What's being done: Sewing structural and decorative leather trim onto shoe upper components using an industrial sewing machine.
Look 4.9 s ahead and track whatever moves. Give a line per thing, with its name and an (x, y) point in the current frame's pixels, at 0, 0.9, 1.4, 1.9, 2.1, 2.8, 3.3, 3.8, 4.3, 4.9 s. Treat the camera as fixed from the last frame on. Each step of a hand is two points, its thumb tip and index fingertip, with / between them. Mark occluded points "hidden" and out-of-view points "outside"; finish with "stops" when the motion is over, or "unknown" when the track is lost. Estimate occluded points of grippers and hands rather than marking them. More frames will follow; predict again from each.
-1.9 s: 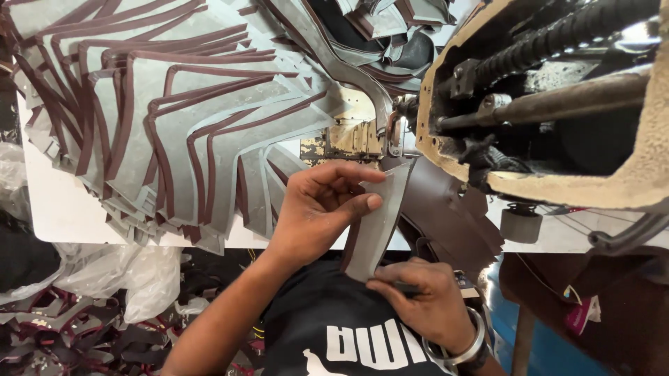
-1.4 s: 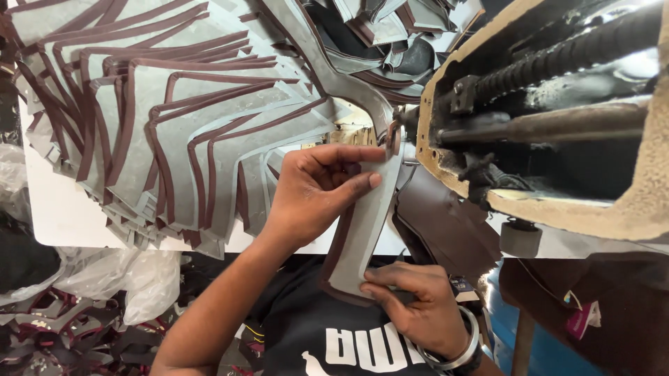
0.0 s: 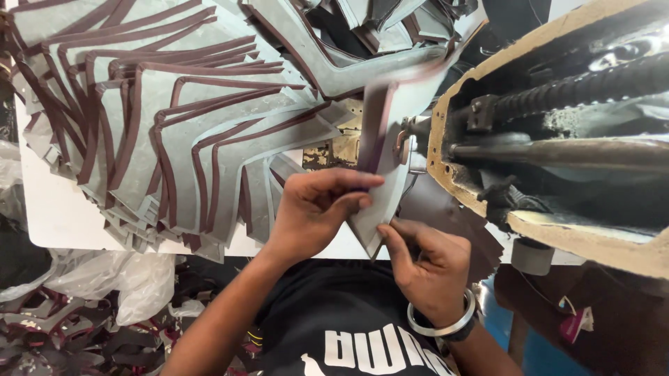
grey shoe panel with maroon trim: (395, 146) (368, 59) (386, 63) (386, 63) (386, 63) (386, 63) (386, 63) (386, 63) hidden hidden
grey shoe panel with maroon trim: (176, 139) (176, 139) (183, 143) (386, 209) (384, 218) (376, 256) (372, 224) (392, 154) (385, 171) (384, 134)
dark brown leather piece: hidden (430, 217) (413, 236) (366, 264) (355, 262) (348, 273) (344, 250) (369, 153) (361, 187) (362, 123)
left hand: (366, 200)/(377, 183) (376, 135)/(362, 100) (173, 166)/(160, 152) (354, 242)/(364, 223) (369, 240)/(370, 221) (382, 219)/(389, 197) (381, 165)/(387, 136) (383, 195)/(383, 171) (372, 173)/(370, 142) (383, 178)/(386, 132)
right hand: (383, 228)/(387, 223) (446, 224)/(454, 223) (434, 244)/(436, 234) (385, 255)/(386, 246) (393, 276)/(388, 269) (381, 320)/(382, 307) (384, 279)/(386, 269) (422, 218)/(417, 202) (388, 217)/(398, 210) (397, 221)/(397, 214)

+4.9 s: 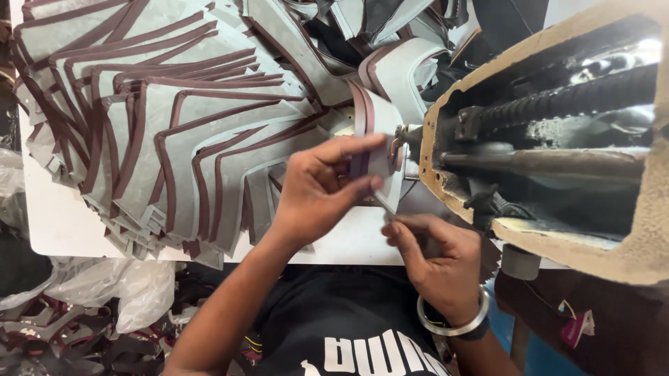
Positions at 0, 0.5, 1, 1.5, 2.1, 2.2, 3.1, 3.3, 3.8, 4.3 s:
grey shoe panel with maroon trim: (380, 141) (366, 108) (366, 108) (366, 108) (366, 108) (366, 108) (366, 108) hidden hidden hidden
grey shoe panel with maroon trim: (178, 144) (178, 144) (175, 137) (362, 213) (373, 247) (371, 252) (380, 170) (385, 150) (381, 169) (384, 102)
dark brown leather piece: hidden (429, 221) (389, 241) (376, 235) (346, 269) (342, 274) (359, 165) (363, 145) (358, 154) (358, 102)
left hand: (379, 184)/(382, 140) (347, 146)/(329, 107) (185, 156)/(165, 137) (336, 248)/(336, 232) (372, 234)/(379, 207) (373, 225)/(376, 194) (373, 198)/(375, 174) (376, 202)/(375, 184) (358, 200)/(360, 166) (375, 193)/(379, 151)
right hand: (394, 226)/(394, 219) (454, 224)/(460, 221) (406, 254)/(408, 243) (384, 246)/(380, 234) (374, 303)/(374, 289) (372, 313)/(372, 301) (398, 228)/(397, 211) (418, 207)/(416, 190) (374, 230)/(382, 226) (387, 230)/(384, 226)

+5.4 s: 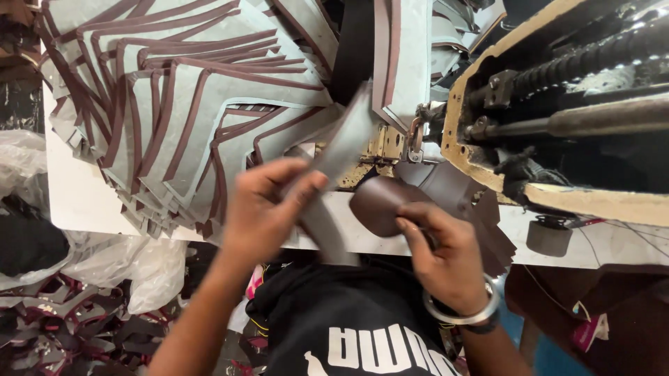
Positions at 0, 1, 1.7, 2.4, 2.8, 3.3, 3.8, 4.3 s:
grey shoe panel with maroon trim: (326, 172) (388, 227) (404, 155) (408, 141) (418, 89) (413, 31) (399, 49) (399, 49)
grey shoe panel with maroon trim: hidden hidden hidden hidden hidden hidden (283, 132) (332, 190)
dark brown leather piece: (387, 205) (354, 247) (380, 149) (384, 135) (388, 94) (380, 31) hidden hidden
dark brown leather piece: hidden hidden hidden hidden hidden (444, 202) (447, 223) (388, 207)
left hand: (320, 182)/(320, 178) (400, 175)/(404, 159) (397, 174)/(399, 152) (391, 159)/(388, 119) (389, 184)/(396, 154) (411, 107)/(403, 66) (271, 146)/(272, 123) (329, 179)/(322, 175)
right hand: (402, 225)/(400, 214) (385, 288)/(385, 277) (422, 221)/(414, 203) (404, 203)/(414, 194) (404, 200)/(398, 199) (451, 217)/(476, 204) (463, 237)/(475, 225) (404, 225)/(404, 217)

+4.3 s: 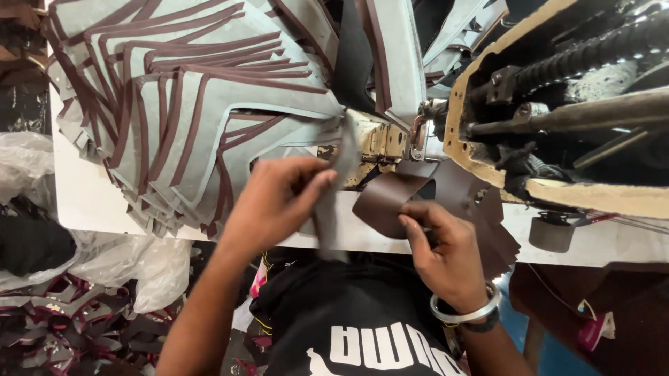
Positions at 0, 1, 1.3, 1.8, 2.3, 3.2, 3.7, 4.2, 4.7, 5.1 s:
grey shoe panel with maroon trim: (332, 188) (387, 229) (384, 215) (402, 145) (409, 113) (408, 44) (395, 55) stops
grey shoe panel with maroon trim: hidden hidden hidden hidden hidden hidden hidden (210, 98) (328, 174) (380, 212)
dark brown leather piece: (389, 204) (353, 253) (351, 240) (381, 140) (385, 119) (379, 40) hidden hidden hidden hidden
dark brown leather piece: hidden hidden hidden hidden hidden hidden (453, 207) (421, 226) (382, 206) (357, 243)
left hand: (329, 177)/(323, 173) (399, 179)/(402, 162) (403, 151)/(406, 129) (397, 176)/(398, 149) (402, 141)/(397, 112) (401, 134)/(400, 94) (287, 91)/(265, 64) (227, 101)/(229, 88) (314, 186)/(315, 174) (378, 210)/(382, 196)
right hand: (405, 221)/(404, 214) (385, 289)/(385, 280) (384, 273)/(386, 259) (415, 212)/(415, 194) (443, 181)/(442, 153) (427, 203)/(431, 197) (488, 211)/(491, 206) (440, 242)/(443, 233) (403, 224)/(401, 214) (398, 265)/(396, 259)

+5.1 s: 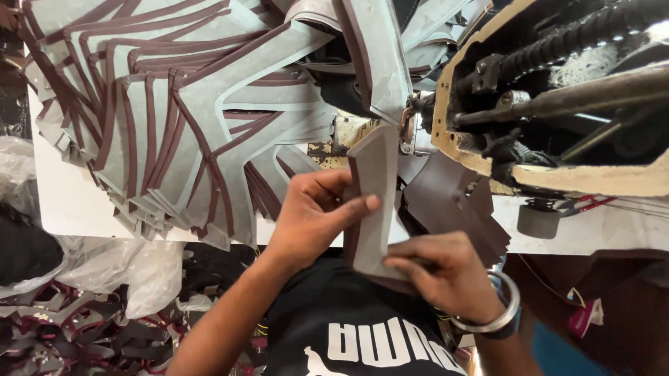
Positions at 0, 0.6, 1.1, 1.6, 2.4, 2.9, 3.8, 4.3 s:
grey shoe panel with maroon trim: (374, 209) (372, 227) (382, 177) (395, 116) (401, 76) (385, 30) (385, 58) (385, 58)
grey shoe panel with maroon trim: hidden hidden hidden hidden hidden hidden (252, 193) (376, 197)
dark brown leather piece: (352, 240) (345, 242) (361, 192) (374, 109) (377, 70) (355, 22) hidden hidden
dark brown leather piece: hidden hidden hidden hidden hidden (438, 202) (378, 214) (363, 267)
left hand: (372, 206)/(376, 192) (386, 168)/(390, 152) (387, 140)/(386, 112) (390, 167)/(387, 152) (383, 169)/(390, 135) (393, 95)/(384, 61) (257, 182)/(239, 172) (368, 208)/(374, 205)
right hand: (393, 261)/(391, 255) (374, 285)/(377, 273) (403, 234)/(399, 221) (427, 179)/(434, 152) (397, 194)/(394, 189) (449, 207)/(462, 201) (392, 226)/(398, 222) (391, 249)/(387, 243)

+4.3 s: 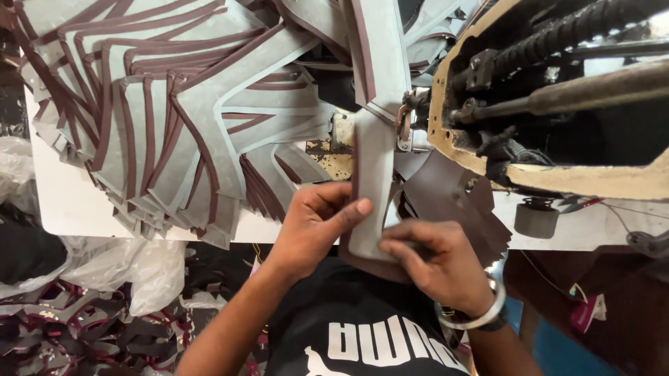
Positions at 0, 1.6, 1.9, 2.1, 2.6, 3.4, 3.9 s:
grey shoe panel with maroon trim: (373, 193) (398, 122) (406, 102) (398, 140) (402, 76) (397, 46) (397, 46)
grey shoe panel with maroon trim: (199, 104) (199, 104) (199, 104) (199, 104) (199, 104) (200, 90) (359, 163)
dark brown leather piece: (361, 263) (375, 122) (378, 112) (375, 160) (375, 71) hidden hidden
dark brown leather piece: hidden hidden hidden hidden hidden (452, 209) (381, 204)
left hand: (365, 204)/(371, 201) (389, 170)/(389, 149) (399, 132)/(391, 102) (385, 135)/(376, 88) (388, 160)/(396, 123) (234, 96)/(204, 72) (344, 193)/(351, 180)
right hand: (389, 245)/(385, 239) (424, 187)/(416, 170) (446, 168)/(429, 153) (406, 183)/(412, 174) (401, 187)/(397, 187) (477, 221)/(487, 206) (389, 213)/(383, 199)

